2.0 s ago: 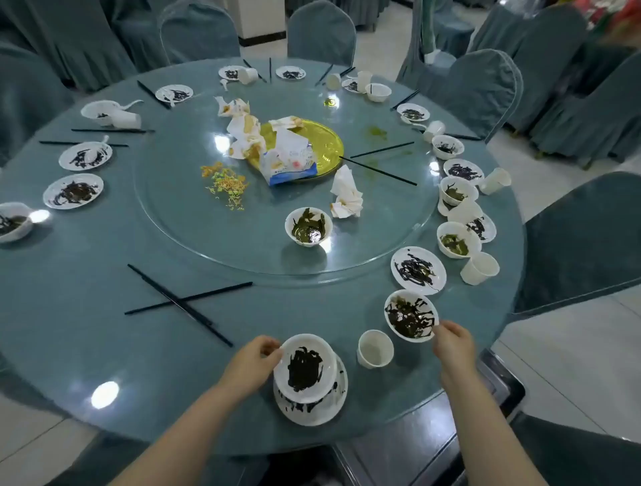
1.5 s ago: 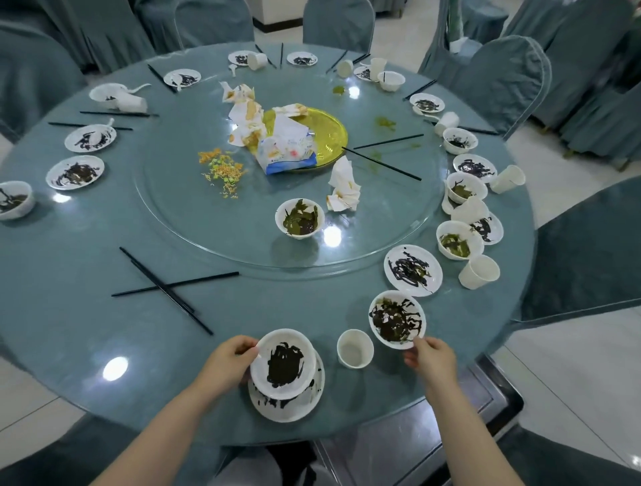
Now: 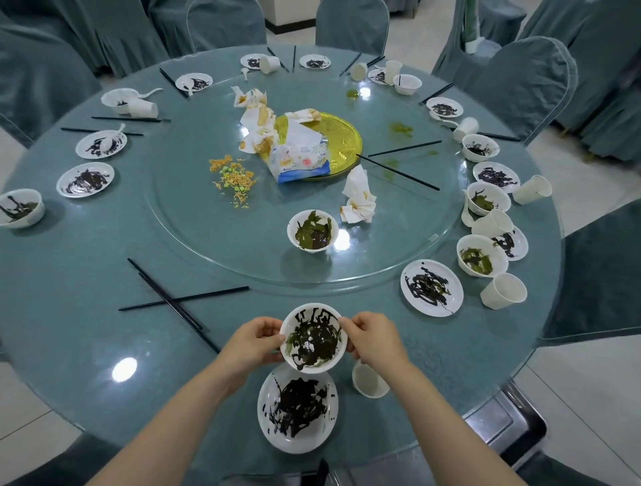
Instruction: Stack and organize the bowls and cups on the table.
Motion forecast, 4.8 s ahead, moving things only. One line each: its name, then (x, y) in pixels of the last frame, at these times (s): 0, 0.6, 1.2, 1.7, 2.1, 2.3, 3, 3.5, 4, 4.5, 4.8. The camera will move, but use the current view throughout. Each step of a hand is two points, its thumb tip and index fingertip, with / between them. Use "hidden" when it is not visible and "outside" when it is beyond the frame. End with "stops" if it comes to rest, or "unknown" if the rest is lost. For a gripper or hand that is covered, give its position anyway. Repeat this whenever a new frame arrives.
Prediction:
white bowl with dark sauce and greens: (312, 338) (297, 315) stops
white plate with dark sauce: (297, 407) (297, 407) (297, 407) (294, 383) (297, 381) (292, 394) hidden hidden hidden hidden hidden
white plate with dark sauce and greens: (432, 288) (432, 288) (432, 288) (426, 288) (376, 313) (327, 360) (291, 397) (292, 388) stops
left hand: (284, 336)/(287, 331) (268, 329)/(270, 322) (274, 376)/(275, 373) (257, 388)/(255, 389) (255, 388)/(259, 391) (251, 385)/(259, 391) (250, 404)/(254, 404) (284, 382)/(286, 379) (374, 391)/(369, 344) (377, 396)/(380, 343) (381, 392)/(384, 342)
right hand: (342, 316)/(350, 337) (434, 320)/(430, 322) (426, 324)/(424, 327) (427, 312)/(425, 314) (397, 349)/(398, 358) (357, 390)/(360, 405) (317, 421)/(321, 440) (354, 421)/(358, 442) (442, 360)/(447, 359) (493, 307)/(504, 290) (494, 304)/(497, 297)

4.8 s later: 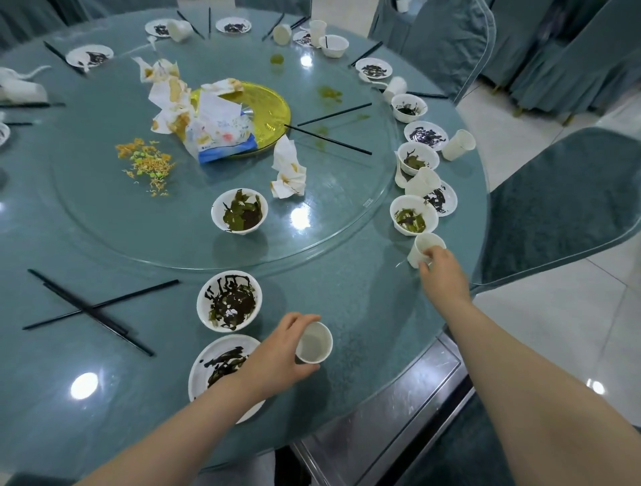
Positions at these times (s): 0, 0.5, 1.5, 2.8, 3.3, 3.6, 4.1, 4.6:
white cup: (312, 343) (297, 321) (291, 314) hidden hidden hidden hidden hidden
white cup: (426, 250) (334, 290) (309, 304) stops
white bowl with green sauce: (414, 215) (414, 215) (414, 215) (412, 212) (332, 220) (252, 270) (227, 301) (229, 301)
left hand: (320, 362)/(320, 314) (311, 336)/(286, 286) (312, 325)/(299, 282) (240, 303)/(243, 275) (214, 299)/(216, 281) (195, 313)/(190, 299) (188, 335)/(183, 316) (212, 341)/(196, 304)
right hand: (425, 260)/(428, 252) (353, 297)/(351, 298) (300, 315)/(310, 288) (400, 229)/(395, 231) (350, 240)/(346, 249) (284, 268)/(285, 283) (256, 290)/(266, 286) (260, 294)/(260, 283)

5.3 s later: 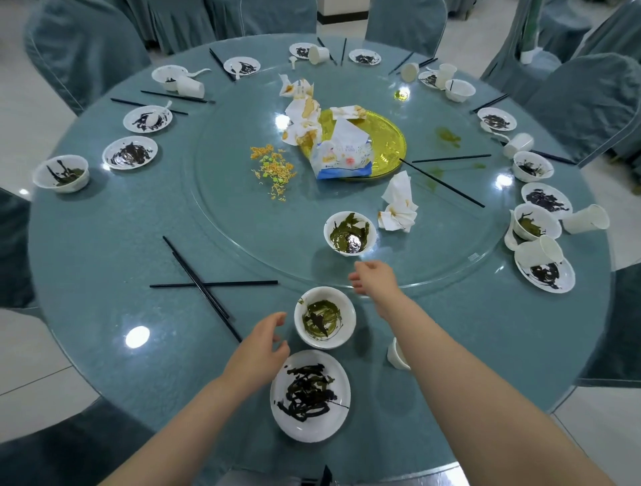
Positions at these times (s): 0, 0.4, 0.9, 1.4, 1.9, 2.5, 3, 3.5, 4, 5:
white bowl with green and brown sauce: (350, 233) (350, 233) (331, 255) (325, 317) stops
bunch of black chopsticks: (203, 286) (203, 286) (203, 286) (203, 286) (203, 286) (206, 288) (219, 293) (237, 350) (252, 349) (252, 352)
left hand: (286, 340)/(286, 312) (273, 340)/(276, 316) (278, 333)/(280, 313) (288, 336)/(293, 305) (293, 338)/(299, 311) (198, 307)/(211, 276) (214, 292)/(216, 288) (247, 340)/(241, 323) (258, 335)/(247, 322) (275, 295)/(286, 259)
right hand: (359, 264)/(354, 271) (367, 254)/(363, 253) (360, 267)/(358, 267) (357, 305)/(359, 301) (358, 309)/(353, 303) (325, 313)/(319, 291) (319, 325)/(317, 304) (326, 337)/(323, 316) (331, 343)/(330, 323) (355, 321)/(352, 308)

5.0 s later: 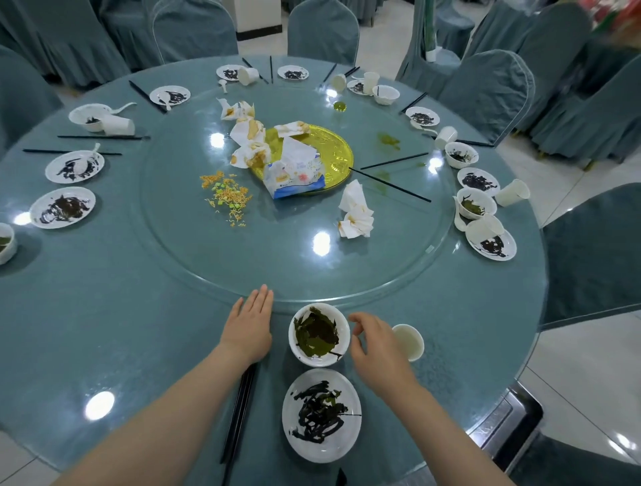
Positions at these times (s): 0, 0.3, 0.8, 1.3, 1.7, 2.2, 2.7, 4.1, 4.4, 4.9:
black chopstick: (390, 184) (390, 184) (390, 184) (390, 184) (390, 184) (390, 184) (390, 184) (318, 236) (294, 279) (237, 358)
black chopstick: (394, 161) (394, 161) (394, 161) (394, 161) (394, 161) (394, 161) (342, 177) (346, 207) (303, 272) (241, 358)
left hand: (264, 325)/(267, 286) (238, 317)/(237, 280) (254, 318)/(260, 282) (256, 309)/(278, 284) (235, 329)/(250, 302) (220, 306)/(222, 277) (228, 288)/(222, 270) (319, 285)/(317, 295) (294, 334)/(290, 341) (246, 414)/(243, 411)
right hand: (352, 332)/(346, 320) (353, 328)/(347, 314) (358, 312)/(352, 297) (368, 286)/(362, 275) (381, 262)/(375, 257) (398, 247)/(400, 236) (389, 248)/(391, 248) (332, 296)/(329, 306) (300, 345)/(297, 359) (251, 423)/(253, 438)

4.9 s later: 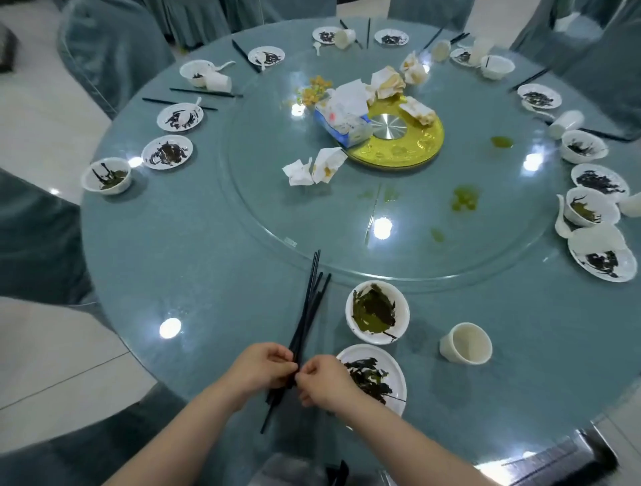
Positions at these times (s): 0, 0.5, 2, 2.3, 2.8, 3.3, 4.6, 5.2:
bunch of black chopsticks: (299, 341) (289, 349) (305, 320) (305, 321) (294, 336) (281, 353) (278, 356) (280, 348)
left hand: (295, 367)/(292, 363) (271, 391)/(267, 387) (306, 331)/(295, 316) (304, 332)/(296, 321) (301, 338)/(288, 323) (211, 399)/(216, 397) (275, 373)/(261, 354) (266, 362)/(262, 350)
right hand: (298, 376)/(299, 390) (300, 362)/(298, 377) (380, 269)/(399, 285) (400, 271)/(412, 273) (329, 293)/(322, 281) (328, 289)/(327, 283) (336, 281)/(332, 272) (358, 271)/(357, 260)

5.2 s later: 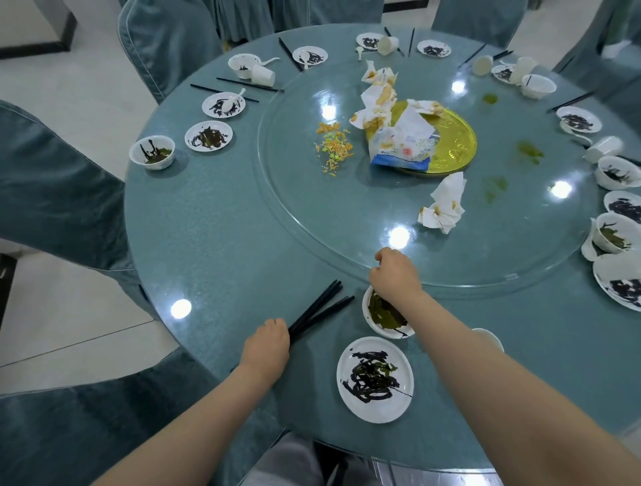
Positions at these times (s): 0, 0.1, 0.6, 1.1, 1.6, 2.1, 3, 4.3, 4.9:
white bowl with green and brown sauce: (386, 314) (386, 314) (386, 314) (386, 314) (386, 314) (386, 314) (388, 276) (368, 214) (368, 214)
bunch of black chopsticks: (295, 330) (295, 327) (293, 315) (302, 250) (339, 209) (348, 210) (347, 211) (338, 216) (338, 216)
left hand: (281, 340)/(279, 329) (283, 339)/(280, 329) (277, 324)/(279, 324) (298, 257)/(290, 255) (334, 215)/(329, 214) (344, 216)/(331, 208) (346, 217)/(334, 211) (316, 248)/(320, 233) (341, 334)/(343, 333)
right hand: (380, 266)/(379, 256) (380, 267)/(380, 257) (392, 269)/(394, 256) (401, 260)/(401, 257) (400, 263)/(399, 259) (406, 274)/(408, 263) (413, 268)/(408, 267) (404, 295)/(396, 289) (419, 364)/(421, 374)

